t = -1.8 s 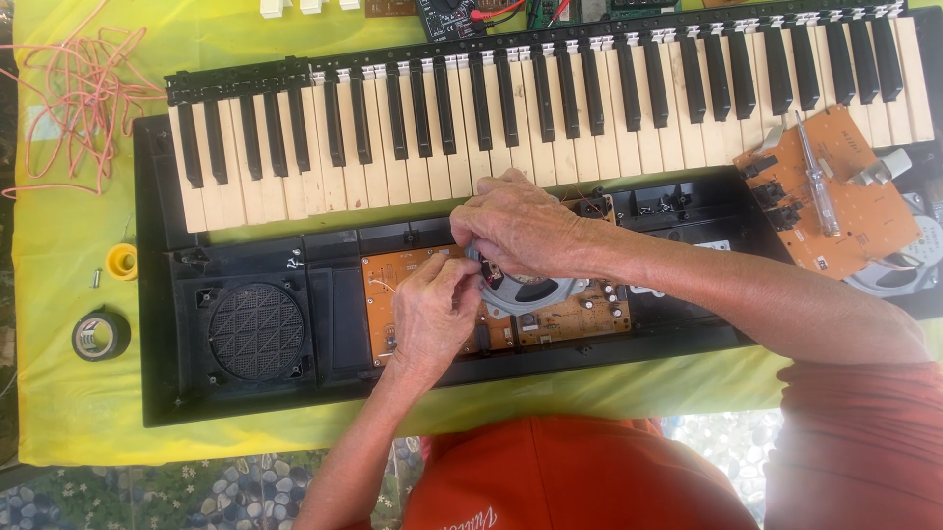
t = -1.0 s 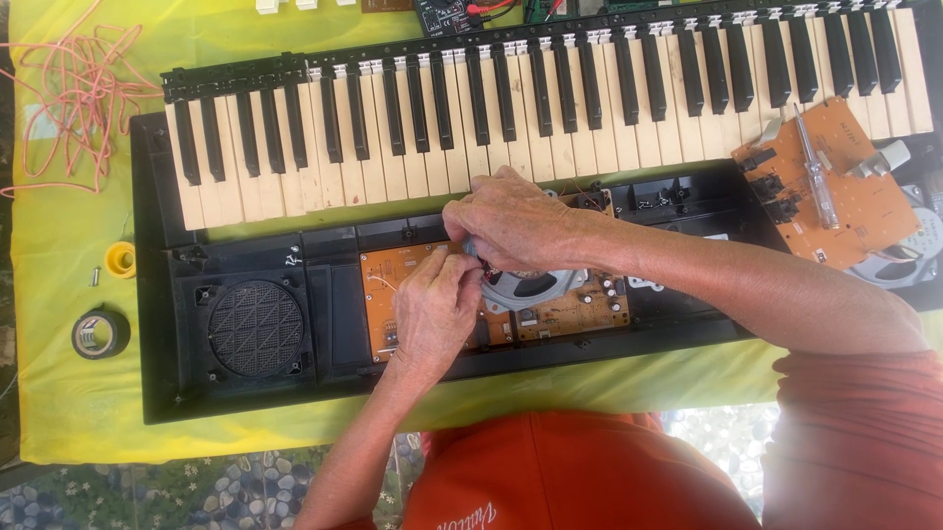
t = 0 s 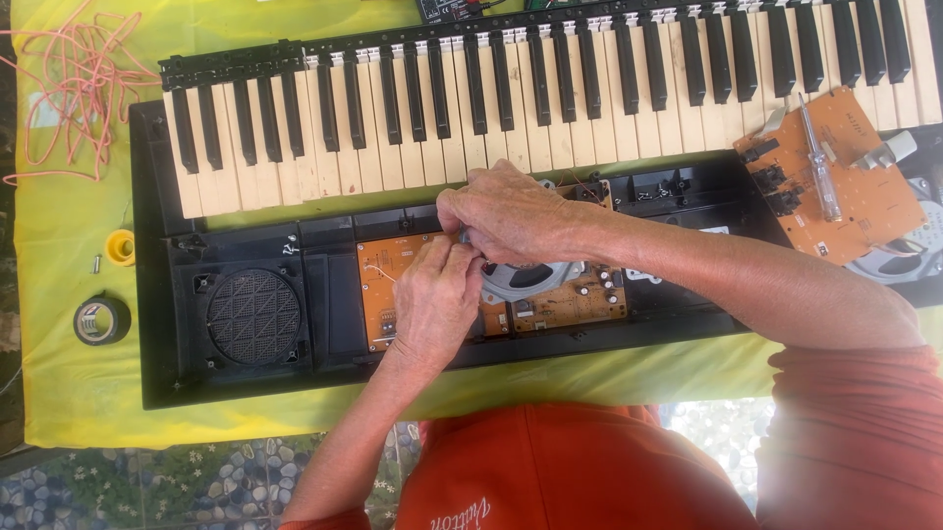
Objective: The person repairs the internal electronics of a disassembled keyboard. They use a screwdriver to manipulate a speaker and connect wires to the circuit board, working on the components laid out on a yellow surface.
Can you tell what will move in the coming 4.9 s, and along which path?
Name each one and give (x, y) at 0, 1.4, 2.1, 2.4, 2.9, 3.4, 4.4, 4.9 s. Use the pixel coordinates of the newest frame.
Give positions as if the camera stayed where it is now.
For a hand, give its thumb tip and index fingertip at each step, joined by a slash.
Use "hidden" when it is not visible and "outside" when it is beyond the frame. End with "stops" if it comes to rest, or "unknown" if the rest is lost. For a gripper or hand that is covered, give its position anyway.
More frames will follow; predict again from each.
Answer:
right hand: (472, 229)/(464, 230) (482, 228)/(465, 228) (485, 231)/(473, 232) (484, 235)/(487, 236) (481, 238)/(490, 243) (480, 245)/(490, 247) (483, 264)/(469, 242) (485, 249)/(460, 237)

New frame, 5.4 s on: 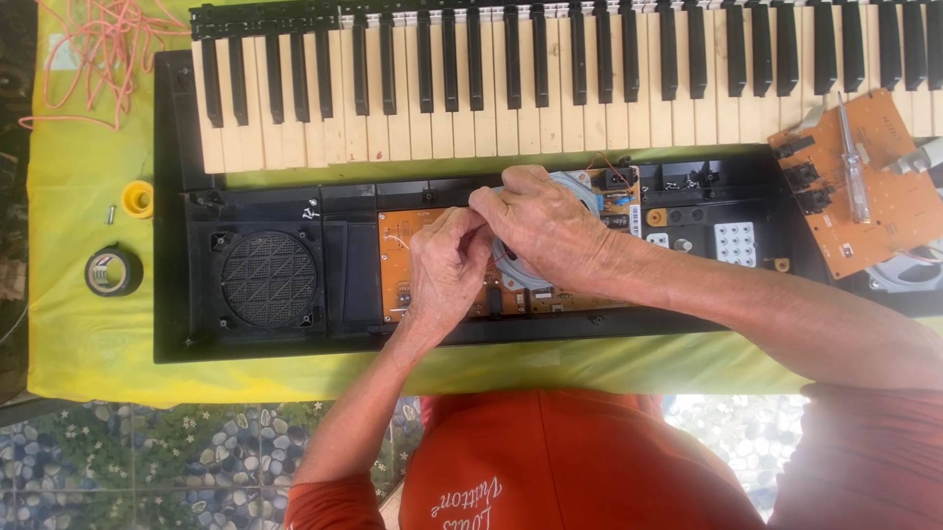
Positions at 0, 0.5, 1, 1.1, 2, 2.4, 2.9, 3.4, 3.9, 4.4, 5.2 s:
left hand: (488, 223)/(494, 228) (489, 226)/(494, 236) (498, 231)/(497, 234) (496, 226)/(496, 231) (492, 210)/(496, 223) (488, 209)/(494, 221) (489, 212)/(499, 223) (481, 220)/(488, 227) (474, 215)/(478, 215) (504, 235)/(490, 240) (497, 238)/(499, 244)
right hand: (509, 222)/(493, 214) (504, 223)/(506, 224) (503, 224)/(513, 225) (505, 220)/(515, 225) (505, 235)/(509, 241) (502, 223)/(507, 234) (502, 220)/(507, 230) (507, 221)/(511, 222) (492, 225)/(507, 226) (495, 218)/(511, 224) (498, 211)/(512, 211)

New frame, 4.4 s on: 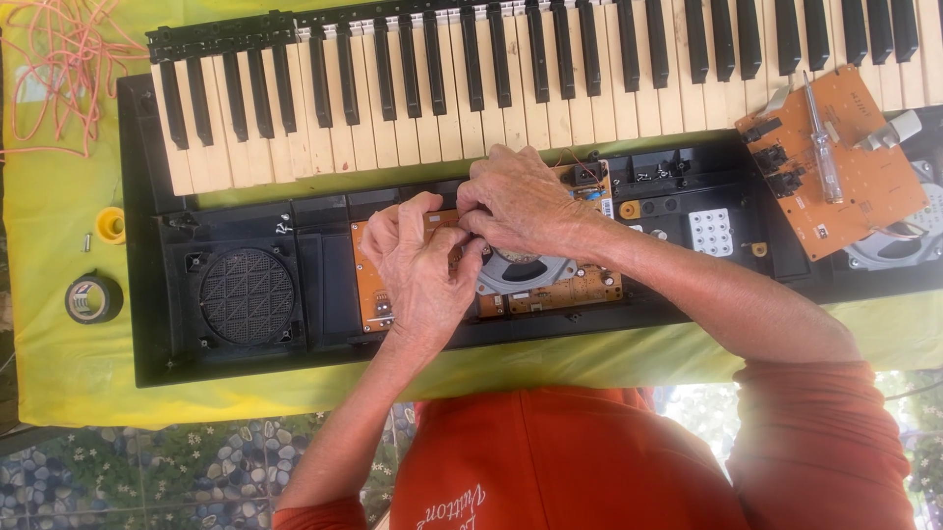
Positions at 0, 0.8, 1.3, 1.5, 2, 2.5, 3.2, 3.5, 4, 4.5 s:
round grey metal-framed speaker: (517, 244) (514, 244) (514, 245) (512, 242) (497, 240) (494, 243) (497, 243) (496, 248) (492, 251) (493, 243)
left hand: (474, 240)/(459, 246) (468, 243)/(469, 249) (468, 240)/(469, 250) (468, 238)/(468, 250) (446, 236)/(452, 240) (427, 225)/(434, 226) (437, 231)/(445, 239) (422, 237)/(440, 248) (428, 239)/(400, 196) (422, 223)/(428, 225)
right hand: (465, 222)/(482, 227) (470, 215)/(484, 214) (471, 214)/(484, 212) (469, 211)/(484, 212) (448, 213)/(463, 211) (431, 198)/(444, 211) (433, 209)/(448, 219) (426, 219)/(435, 238) (440, 243)/(448, 247) (431, 215)/(445, 220)

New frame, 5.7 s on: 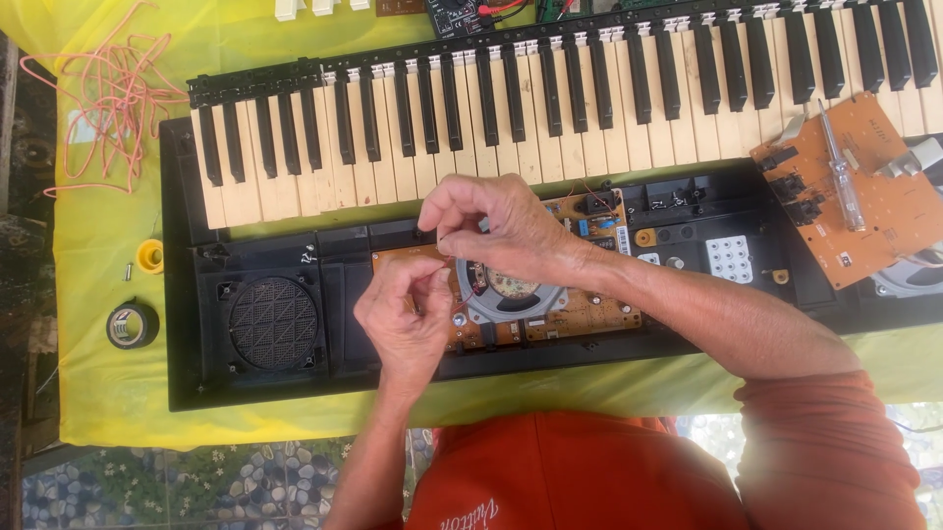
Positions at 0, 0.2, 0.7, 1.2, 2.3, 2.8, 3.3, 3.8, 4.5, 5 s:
left hand: (438, 265)/(442, 266) (429, 261)/(435, 264) (440, 269)/(444, 272) (454, 277)/(456, 273) (463, 283)/(464, 282) (468, 276)/(465, 280) (462, 264)/(467, 270) (464, 273)/(458, 276) (458, 251)/(467, 258) (460, 258)/(467, 266)
right hand: (441, 243)/(422, 228) (432, 243)/(420, 242) (448, 263)/(468, 266) (469, 243)/(476, 251) (474, 250)/(476, 247) (484, 275)/(479, 249) (478, 258)/(480, 250) (482, 262)/(491, 250) (474, 263)/(488, 262) (474, 262)/(489, 264)

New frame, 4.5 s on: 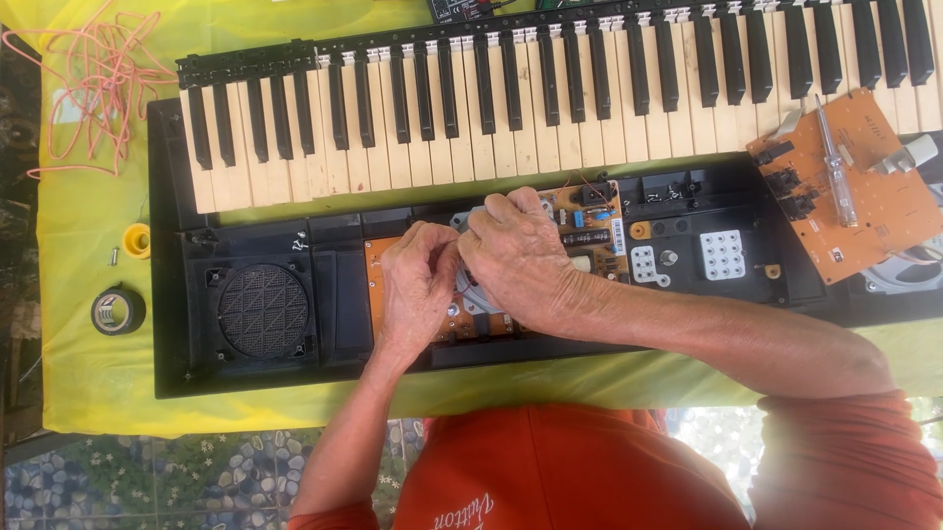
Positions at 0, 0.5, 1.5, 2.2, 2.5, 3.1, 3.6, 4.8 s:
left hand: (454, 239)/(463, 246) (456, 246)/(463, 254) (472, 229)/(476, 239) (453, 234)/(459, 246) (446, 241)/(455, 251) (448, 253)/(459, 261) (456, 262)/(464, 271) (447, 259)/(453, 267)
right hand: (470, 251)/(484, 251) (470, 250)/(485, 253) (479, 269)/(490, 278) (484, 265)/(489, 268) (484, 260)/(488, 265) (454, 246)/(464, 252) (449, 249)/(443, 254) (458, 246)/(472, 250)

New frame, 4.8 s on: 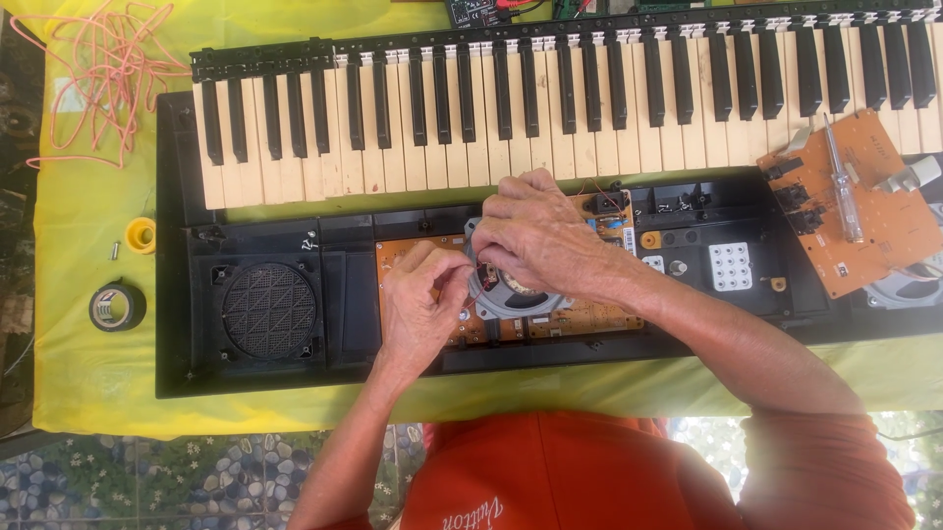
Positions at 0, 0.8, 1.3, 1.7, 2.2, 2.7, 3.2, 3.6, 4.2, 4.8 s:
left hand: (466, 262)/(472, 270) (473, 256)/(480, 260) (470, 254)/(482, 259) (475, 247)/(487, 256) (468, 251)/(482, 254) (478, 259)/(481, 252) (476, 261)/(475, 262) (480, 260)/(480, 262) (480, 258)/(478, 269) (484, 263)/(479, 274)
right hand: (476, 250)/(490, 254) (482, 253)/(491, 255) (485, 254)/(495, 259) (485, 259)/(499, 266) (486, 253)/(496, 258) (485, 255)/(492, 260) (488, 255)/(493, 261) (486, 259)/(492, 264) (486, 266)/(496, 272) (481, 251)/(494, 253)

